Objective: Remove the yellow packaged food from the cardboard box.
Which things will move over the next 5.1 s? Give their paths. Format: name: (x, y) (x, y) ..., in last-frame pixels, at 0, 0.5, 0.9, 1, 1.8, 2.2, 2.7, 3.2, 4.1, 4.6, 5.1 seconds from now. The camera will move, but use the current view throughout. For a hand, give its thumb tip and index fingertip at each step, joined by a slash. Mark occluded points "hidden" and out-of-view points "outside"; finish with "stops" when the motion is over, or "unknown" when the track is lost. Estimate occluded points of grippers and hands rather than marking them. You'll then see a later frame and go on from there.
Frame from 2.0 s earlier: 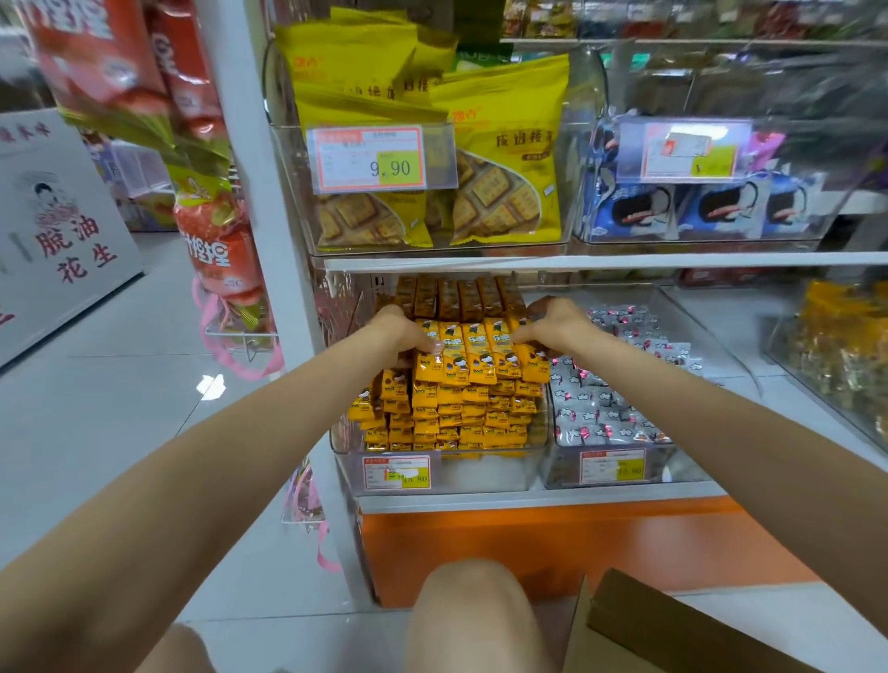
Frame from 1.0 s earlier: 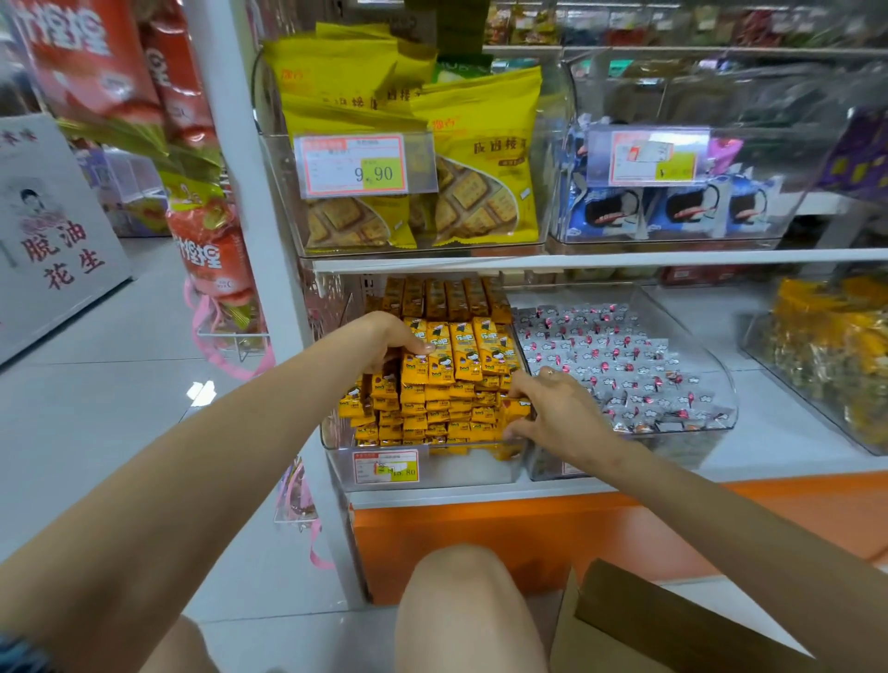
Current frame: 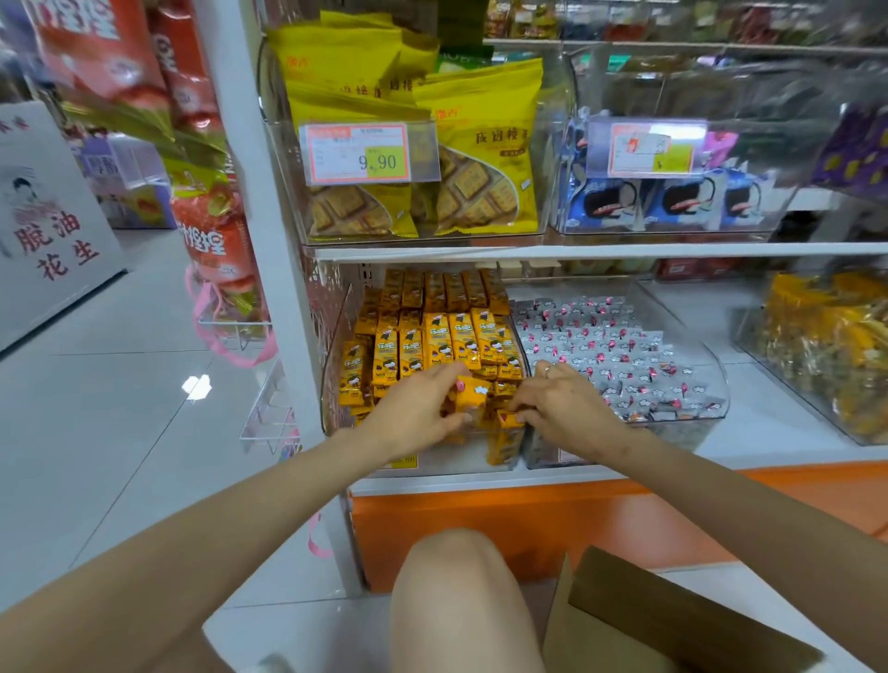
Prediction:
yellow snack packet: (469, 402) (483, 430) stops
yellow snack packet: (438, 341) (438, 341) (438, 341) (438, 341) (440, 339) (409, 354) (427, 417) (435, 426) (437, 441) stops
yellow snack packet: (488, 337) (488, 337) (487, 336) (487, 336) (497, 327) (493, 353) (460, 420) (460, 435) stops
yellow snack packet: (465, 341) (465, 341) (465, 341) (465, 341) (465, 341) (465, 341) (465, 341) (465, 341) (447, 329) (388, 364) (417, 423)
left hand: (474, 412)/(469, 372) (490, 454)/(472, 393) (474, 441)/(469, 398) (474, 393)/(462, 387) (454, 347)/(444, 299) (410, 349)/(403, 289) (431, 418)/(434, 386) (443, 415)/(444, 387) (428, 362)/(429, 365) (400, 364)/(390, 342) (423, 422)/(425, 400)
right hand: (517, 421)/(515, 415) (522, 341)/(509, 325) (477, 357)/(476, 304) (476, 363)/(475, 305) (488, 328)/(515, 287) (500, 345)/(520, 317) (458, 423)/(459, 396) (495, 337)/(487, 339) (441, 325)/(456, 284) (453, 411)/(449, 393) (460, 392)/(463, 394)

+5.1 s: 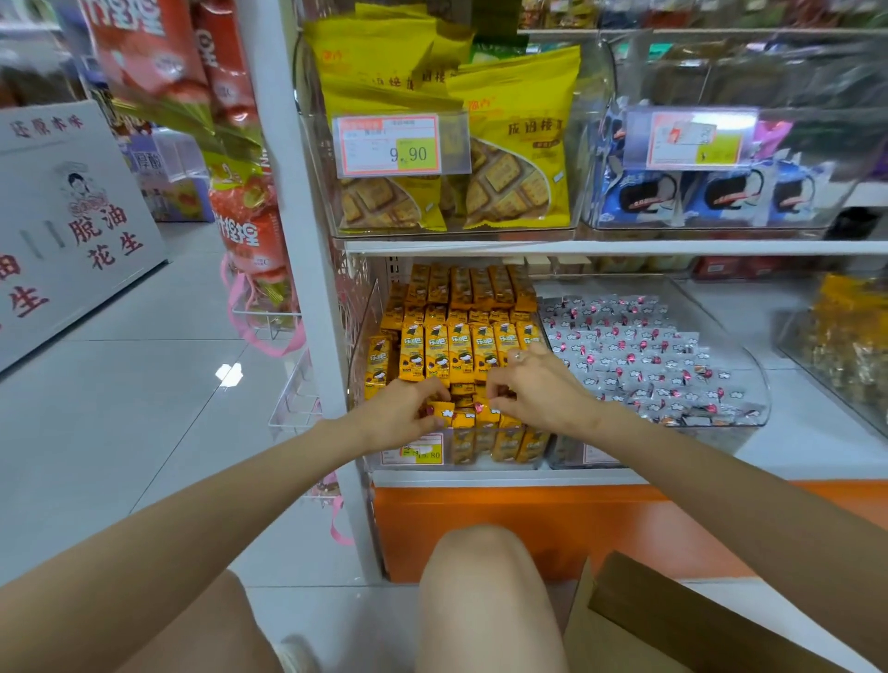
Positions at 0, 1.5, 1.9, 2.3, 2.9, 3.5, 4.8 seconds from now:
yellow snack packet: hidden (522, 291) (421, 319) (464, 322) (386, 334) (370, 355) hidden
left hand: (446, 417)/(449, 395) (412, 378)/(402, 334) (404, 397)/(380, 349) (434, 399)/(383, 346) (364, 412)/(352, 383) (360, 390)/(361, 371) (460, 322)/(446, 326)
right hand: (485, 388)/(487, 391) (517, 313)/(524, 283) (420, 333)/(416, 305) (478, 336)/(467, 308) (399, 352)/(388, 324) (398, 356)/(395, 319) (481, 391)/(466, 367)

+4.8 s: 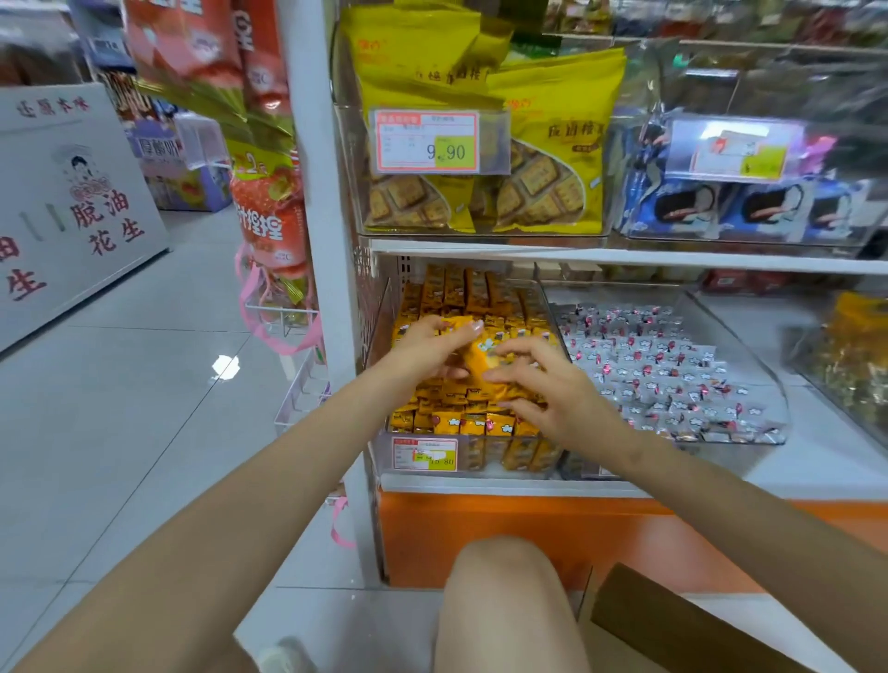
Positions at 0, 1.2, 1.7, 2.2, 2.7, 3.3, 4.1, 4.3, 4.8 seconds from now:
yellow snack packet: (480, 359) (424, 419) (420, 414) (420, 426) (419, 418) stops
yellow snack packet: hidden (500, 297) (521, 297) (415, 364) (387, 393) (401, 421) (398, 417) stops
yellow snack packet: hidden hidden hidden hidden hidden hidden (478, 293) (495, 296) (452, 335)
left hand: (481, 327)/(464, 329) (437, 429)/(437, 404) (423, 405)/(425, 389) (413, 336)/(404, 317) (399, 378)/(402, 342) (410, 424)/(414, 402) (400, 414)/(417, 389) (420, 434)/(429, 389) (376, 403)/(397, 388)
right hand: (500, 398)/(486, 374) (488, 319)/(481, 279) (517, 318)/(517, 285) (452, 398)/(430, 338) (423, 425)/(412, 382) (453, 371)/(439, 362) (464, 266)/(491, 284) (476, 273)/(493, 291) (450, 338)/(463, 311)

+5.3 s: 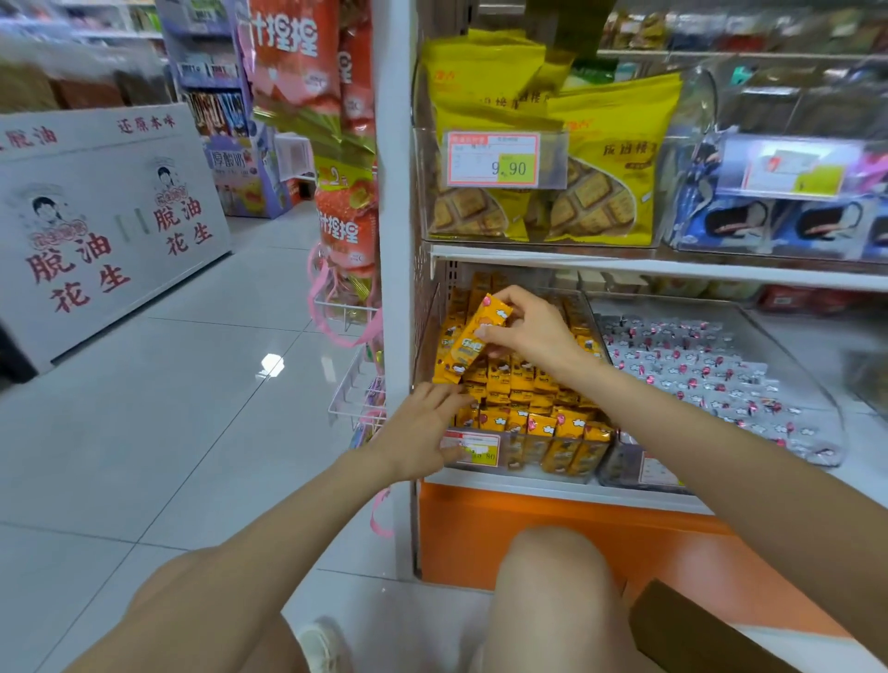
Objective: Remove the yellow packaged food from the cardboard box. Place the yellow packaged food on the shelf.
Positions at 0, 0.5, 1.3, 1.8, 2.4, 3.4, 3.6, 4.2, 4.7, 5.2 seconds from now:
yellow snack packet: (473, 337) (446, 346) (438, 367) (431, 378) (429, 410) hidden hidden hidden hidden (428, 410)
left hand: (470, 446)/(473, 389) (468, 463)/(480, 406) (483, 481)/(492, 418) (479, 481)/(493, 423) (417, 394)/(425, 378) (417, 396)/(420, 397) (433, 395)/(439, 388) (462, 394)/(472, 383) (503, 403)/(495, 399) (521, 417)/(525, 399)
right hand: (476, 332)/(486, 314) (453, 333)/(457, 315) (438, 348)/(441, 331) (424, 360)/(442, 348) (435, 401)/(435, 393) (480, 408)/(482, 403) (504, 401)/(500, 384) (515, 408)/(520, 403) (543, 395)/(537, 386) (563, 418)/(566, 409)

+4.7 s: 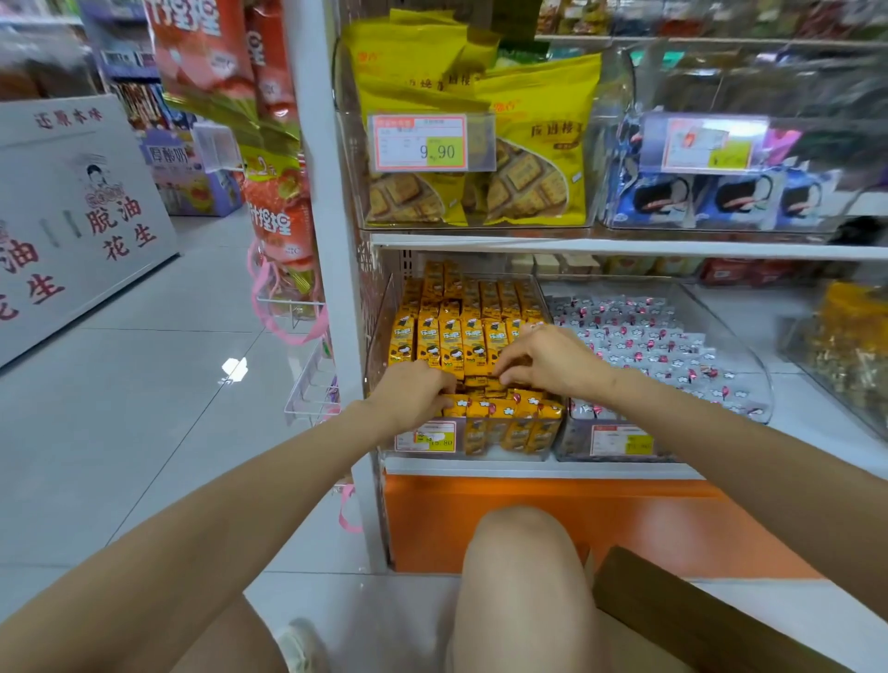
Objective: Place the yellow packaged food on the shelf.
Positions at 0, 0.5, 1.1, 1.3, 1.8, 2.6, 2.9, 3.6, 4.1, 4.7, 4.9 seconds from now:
yellow snack packet: hidden hidden hidden hidden hidden hidden (426, 307) (458, 324) (447, 319) (392, 349) (386, 353)
yellow snack packet: hidden hidden hidden hidden hidden (435, 286) (447, 291) (483, 326) (488, 324) (436, 347) (429, 354)
left hand: (457, 389)/(450, 385) (475, 401)/(479, 383) (494, 395)/(491, 381) (504, 399)/(499, 391) (505, 395)/(502, 391) (429, 329)/(430, 312) (436, 321)/(428, 293) (486, 319)/(446, 302) (454, 324)/(428, 279) (398, 344)/(404, 307) (393, 345)/(397, 306)
right hand: (495, 378)/(489, 369) (515, 399)/(519, 390) (526, 408)/(522, 384) (533, 408)/(540, 395) (542, 393)/(541, 392) (460, 297)/(423, 271) (453, 304)/(430, 274) (468, 306)/(492, 315) (481, 314)/(499, 279) (438, 343)/(432, 306) (431, 357)/(420, 319)

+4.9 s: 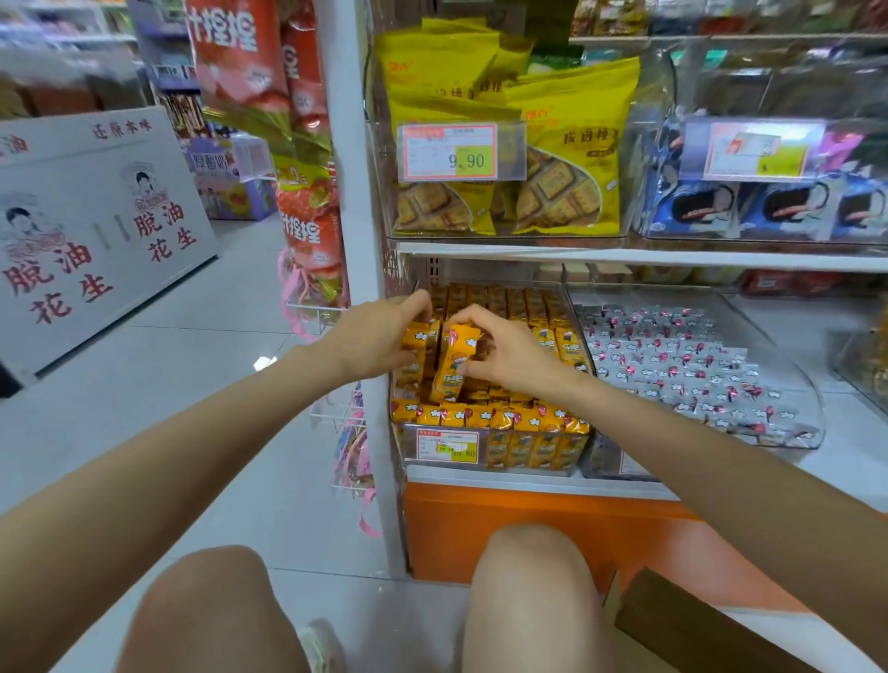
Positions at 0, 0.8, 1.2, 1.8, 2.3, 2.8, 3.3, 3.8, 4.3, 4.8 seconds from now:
yellow snack packet: (411, 361) (411, 382) (408, 391) (412, 394) (412, 394) (409, 394) (406, 394) hidden hidden hidden
yellow snack packet: (454, 364) (441, 378) (432, 383) (436, 390) (431, 392) (434, 393) (432, 395) hidden hidden hidden
left hand: (417, 353)/(422, 315) (401, 360)/(414, 353) (390, 366)/(399, 366) (396, 374)/(414, 373) (391, 389)/(415, 382) (403, 388)/(422, 375) (468, 383)/(461, 328) (476, 381)/(467, 333) (478, 378)/(468, 332) (476, 395)/(471, 329)
right hand: (455, 367)/(445, 327) (434, 388)/(435, 353) (427, 389)/(432, 365) (435, 388)/(448, 383) (433, 392)/(441, 391) (447, 381)/(433, 373) (518, 384)/(509, 327) (531, 382)/(528, 336) (549, 370)/(548, 331) (549, 390)/(549, 340)

